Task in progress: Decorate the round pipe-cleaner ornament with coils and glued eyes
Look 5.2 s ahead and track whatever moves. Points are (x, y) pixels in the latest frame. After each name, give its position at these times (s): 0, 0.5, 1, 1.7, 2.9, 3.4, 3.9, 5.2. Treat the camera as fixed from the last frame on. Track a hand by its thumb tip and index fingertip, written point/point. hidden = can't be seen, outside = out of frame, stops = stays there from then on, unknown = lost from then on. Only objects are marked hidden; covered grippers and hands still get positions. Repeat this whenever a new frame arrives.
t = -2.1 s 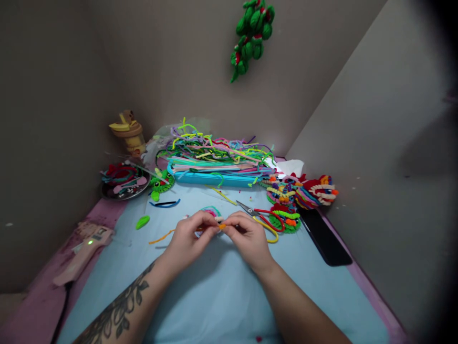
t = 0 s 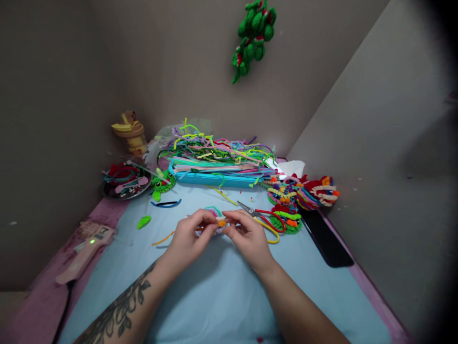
orange pipe cleaner: (222, 224) (223, 226) (223, 231) (223, 233) (222, 223) stops
left hand: (216, 225)/(217, 225) (222, 228)/(221, 229) (223, 231)/(219, 230) (224, 235)/(218, 235) (218, 231)/(220, 231) (218, 227)/(215, 225) (216, 226)/(216, 226) (216, 225)/(225, 223)
right hand: (224, 227)/(222, 217) (225, 226)/(221, 226) (224, 229)/(223, 234) (223, 232)/(223, 235) (225, 223)/(221, 224) (221, 223)/(220, 224) (223, 221)/(224, 219) (222, 220)/(218, 230)

